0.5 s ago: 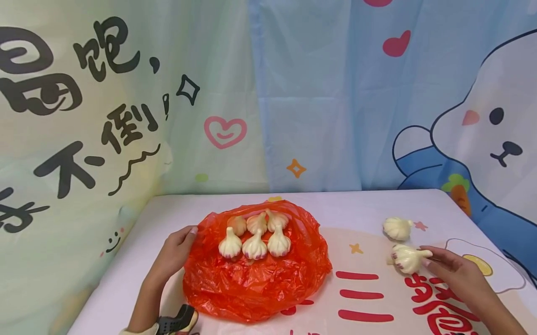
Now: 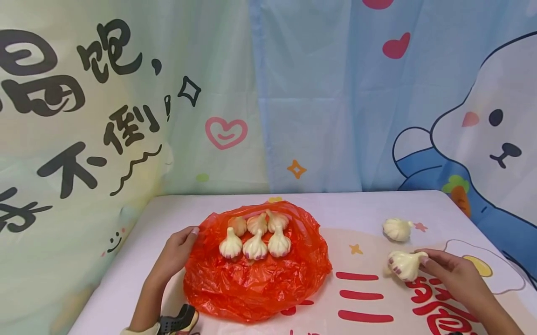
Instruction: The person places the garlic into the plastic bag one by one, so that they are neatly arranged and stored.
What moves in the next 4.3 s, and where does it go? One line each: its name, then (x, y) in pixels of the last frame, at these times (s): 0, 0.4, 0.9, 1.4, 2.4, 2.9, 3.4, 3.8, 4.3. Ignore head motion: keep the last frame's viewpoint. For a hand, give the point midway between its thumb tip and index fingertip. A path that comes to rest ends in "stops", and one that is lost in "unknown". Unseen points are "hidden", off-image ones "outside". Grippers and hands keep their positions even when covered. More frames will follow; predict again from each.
white garlic bulb with purple streaks: (404, 265) (391, 261) (372, 256) (353, 244) (305, 244) (283, 246) (263, 250) (247, 255) (236, 263)
right hand: (422, 250) (406, 246) (385, 239) (365, 228) (319, 229) (297, 229) (275, 233) (259, 239) (247, 247)

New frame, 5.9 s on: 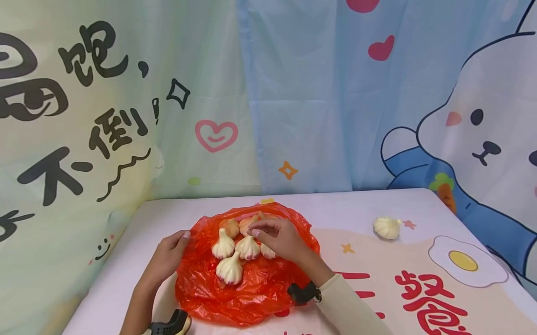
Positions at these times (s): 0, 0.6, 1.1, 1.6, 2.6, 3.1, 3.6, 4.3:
white garlic bulb: (387, 228) (387, 228) (387, 228) (387, 228) (387, 228) (383, 227) (383, 227) (370, 219)
right hand: (259, 228) (293, 219) (327, 210) (367, 202) (391, 206) (386, 214) (385, 214) (373, 206)

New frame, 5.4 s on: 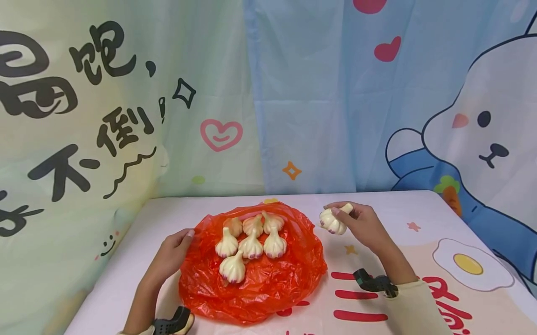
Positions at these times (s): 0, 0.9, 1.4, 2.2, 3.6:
white garlic bulb: (334, 220) (291, 236) (271, 245) (258, 256) (256, 271)
right hand: (333, 207) (292, 226) (272, 235) (259, 247) (254, 259)

